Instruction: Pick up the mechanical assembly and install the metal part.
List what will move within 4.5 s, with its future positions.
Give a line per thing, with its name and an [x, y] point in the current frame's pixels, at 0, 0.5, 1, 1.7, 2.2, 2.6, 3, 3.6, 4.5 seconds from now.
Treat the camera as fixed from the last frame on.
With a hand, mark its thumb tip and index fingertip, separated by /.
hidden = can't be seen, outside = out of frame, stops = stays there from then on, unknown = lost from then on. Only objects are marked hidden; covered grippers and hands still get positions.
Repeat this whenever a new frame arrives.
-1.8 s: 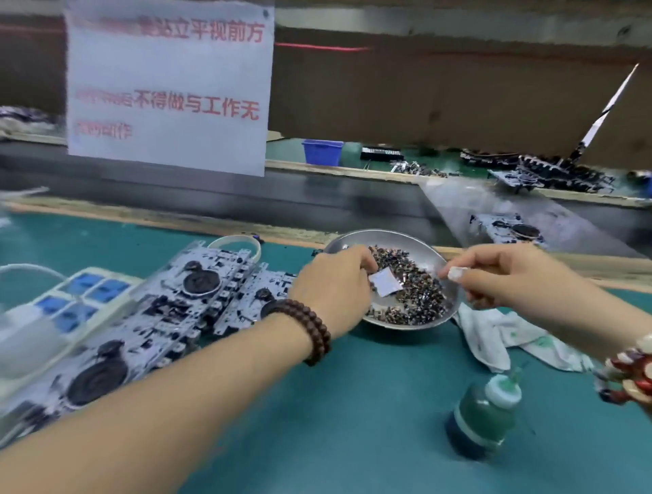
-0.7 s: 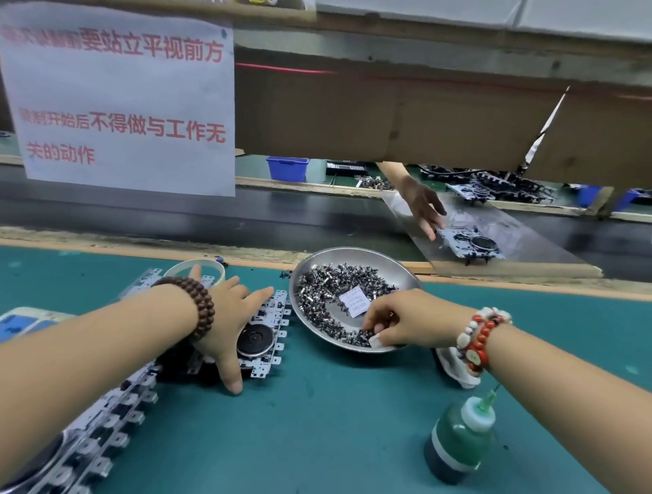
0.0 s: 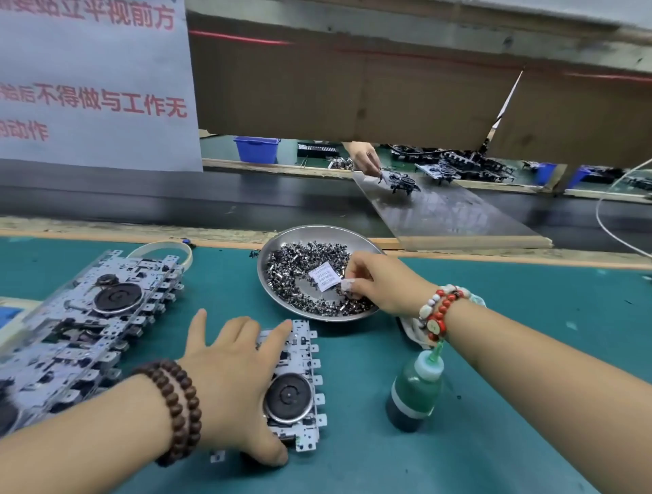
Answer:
metal cassette mechanism with black flywheel: [277, 387] [304, 388] [304, 397] [292, 420] [292, 418] [275, 422] [287, 422] stops
small dark metal part: [343, 288] hidden hidden hidden hidden [320, 356] [317, 354] [316, 353] [313, 360]
left hand: [290, 453]/[290, 311] [328, 444]/[310, 312] [332, 455]/[312, 312] [322, 482]/[298, 324] [327, 489]/[301, 325] [330, 407]/[315, 321] [316, 340]/[311, 347] [311, 346]/[310, 355] [311, 350]/[307, 361]
right hand: [339, 281]/[349, 284] [359, 256]/[363, 267] [372, 214]/[366, 253] [314, 352]/[296, 354] [323, 361]/[317, 359] [321, 364]/[316, 358] [317, 365]/[317, 354] [321, 357]/[307, 353] [314, 364]/[311, 368]

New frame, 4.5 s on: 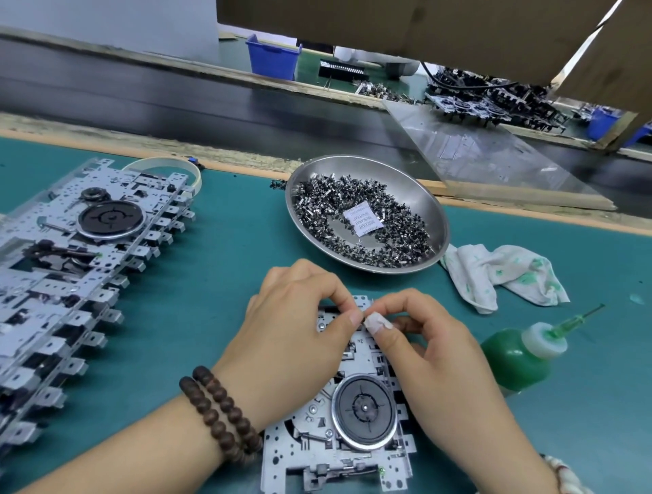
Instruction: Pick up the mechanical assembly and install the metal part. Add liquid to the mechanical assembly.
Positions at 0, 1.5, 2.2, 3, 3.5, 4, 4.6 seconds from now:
metal cassette mechanism with black flywheel: [342, 397] [343, 399] [350, 399] [350, 403] [346, 400] [347, 396] [388, 376]
green squeeze bottle with needle tip: [517, 358] [517, 358] [517, 358] [517, 358] [517, 358] [501, 360] [593, 278]
small dark metal part: [364, 319] [364, 320] [368, 322] [379, 321] [420, 313] stops
left hand: [365, 307]/[356, 319] [366, 316]/[364, 318] [364, 321]/[364, 322] [360, 326]/[381, 336] [328, 297]/[327, 281] [296, 344]/[304, 299] [347, 326]/[350, 307]
right hand: [362, 322]/[361, 329] [364, 319]/[361, 326] [365, 328]/[357, 315] [370, 324]/[369, 305] [466, 426]/[470, 402] [459, 392]/[476, 330] outside/[592, 256]

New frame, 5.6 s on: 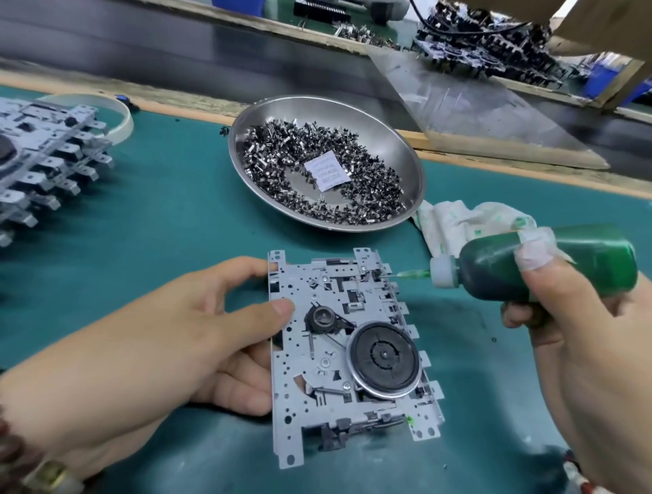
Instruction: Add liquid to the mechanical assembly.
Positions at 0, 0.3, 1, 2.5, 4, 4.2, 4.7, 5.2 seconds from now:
metal cassette mechanism with black flywheel: [346, 346] [346, 346] [346, 347] [349, 349] [331, 349] [330, 349] [344, 348] [366, 283]
green squeeze bottle with needle tip: [540, 264] [535, 265] [534, 267] [539, 266] [464, 300] [466, 299] [497, 293] [549, 344]
left hand: [303, 306]/[318, 280] [295, 303]/[314, 279] [298, 310]/[318, 282] [297, 312]/[317, 283] [301, 318]/[306, 271] [303, 320]/[308, 272] [313, 355]/[304, 257] [297, 318]/[304, 208]
right hand: [559, 252]/[499, 235] [551, 252]/[494, 236] [548, 254]/[496, 237] [550, 249]/[500, 239] [454, 304]/[427, 261] [455, 305]/[428, 270] [471, 306]/[464, 263] [523, 356]/[496, 293]

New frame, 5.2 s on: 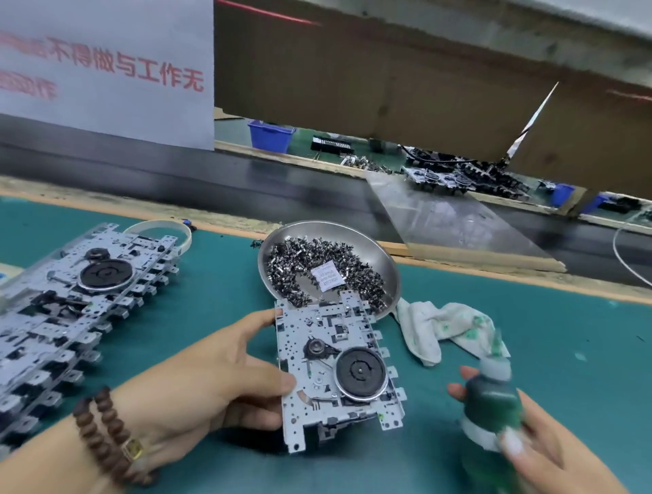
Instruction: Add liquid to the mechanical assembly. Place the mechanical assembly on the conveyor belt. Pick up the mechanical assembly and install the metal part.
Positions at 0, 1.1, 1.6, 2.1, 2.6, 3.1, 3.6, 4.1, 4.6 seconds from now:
metal cassette mechanism with black flywheel: [334, 365] [443, 286] [439, 242] [449, 220] stops
metal cassette mechanism with black flywheel: [87, 282] [87, 282] [87, 282] [87, 282] [87, 282] [93, 293] [326, 354] [352, 370] [325, 427]
left hand: [296, 389]/[306, 310] [435, 267]/[409, 229] [423, 249]/[436, 230] [423, 222]/[418, 196] [254, 229]/[230, 193] [153, 263]/[132, 207] [360, 425]/[367, 346] [352, 377]/[332, 349] [323, 355]/[314, 354]
right hand: [471, 433]/[454, 379] [483, 311]/[455, 304] [468, 249]/[463, 251] [468, 236]/[478, 226] [478, 242]/[444, 227] [437, 249]/[420, 243] [367, 295]/[358, 288] [365, 297]/[360, 293] [371, 258]/[372, 258]

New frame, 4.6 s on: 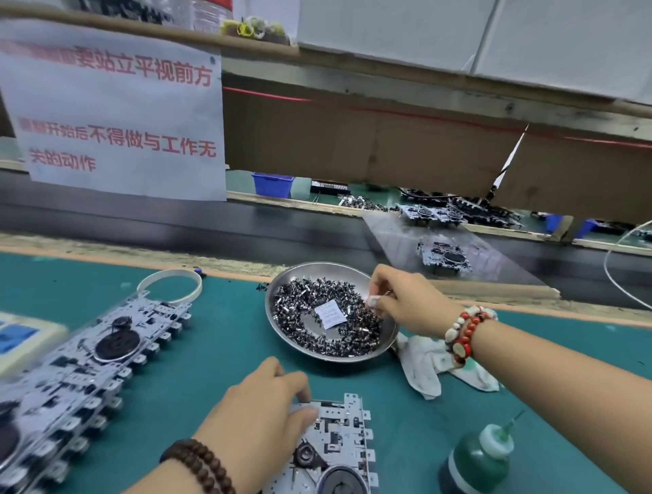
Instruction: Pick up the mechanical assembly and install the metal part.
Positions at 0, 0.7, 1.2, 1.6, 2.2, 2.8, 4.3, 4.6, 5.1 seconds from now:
metal cassette mechanism with black flywheel: [326, 463] [308, 474] [286, 467] [282, 457] [287, 456] [284, 454] [288, 460] stops
left hand: [325, 394]/[317, 394] [303, 387]/[288, 396] [299, 361]/[298, 350] [316, 381]/[316, 382] [313, 384]/[319, 388] [315, 387]/[321, 391] [324, 381]/[315, 390] [324, 377]/[313, 386] [321, 381]/[316, 392]
right hand: [367, 297]/[368, 297] [348, 287]/[349, 284] [325, 385]/[323, 384] [327, 396]/[326, 394] [325, 412]/[316, 383] [325, 411]/[312, 380] [314, 400]/[301, 365] [317, 399]/[308, 373] [317, 401]/[310, 376]

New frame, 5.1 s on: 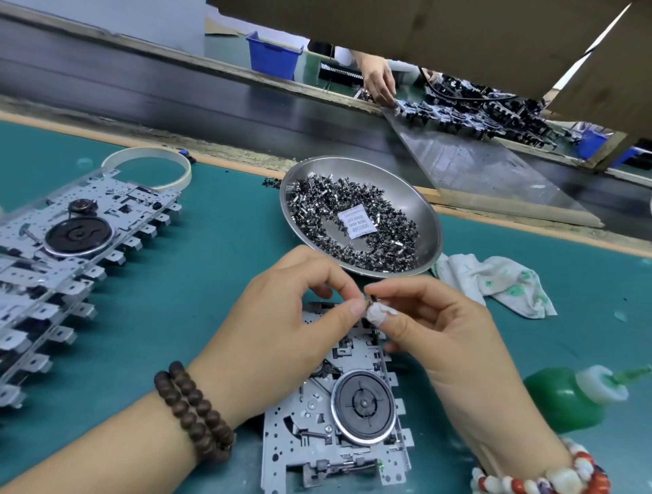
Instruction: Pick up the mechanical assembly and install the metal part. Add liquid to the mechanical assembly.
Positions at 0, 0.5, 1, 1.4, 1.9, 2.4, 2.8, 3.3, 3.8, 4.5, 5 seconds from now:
green squeeze bottle with needle tip: [566, 398] [566, 398] [566, 398] [566, 398] [566, 398] [566, 398] [566, 398] [566, 398] [566, 398] [492, 328] [505, 282]
small dark metal part: [370, 301] [368, 307] [364, 319] [363, 318] [361, 318] [362, 318] [364, 317] [367, 320] stops
left hand: [373, 300]/[364, 312] [369, 304]/[364, 309] [356, 306]/[361, 310] [363, 313]/[360, 317] [360, 311]/[357, 317] [361, 313]/[356, 321] [361, 313]/[359, 317] [358, 326]/[374, 329] [318, 278]/[325, 264] [314, 304]/[311, 314] [315, 304]/[317, 316]
right hand: [374, 325]/[362, 292] [366, 305]/[358, 305] [380, 322]/[363, 322] [362, 318]/[362, 327] [362, 316]/[358, 315] [360, 325]/[357, 319] [358, 323]/[356, 317] [362, 321]/[364, 299] [569, 443]/[570, 438] [489, 291]/[495, 294] [557, 314]/[517, 264]

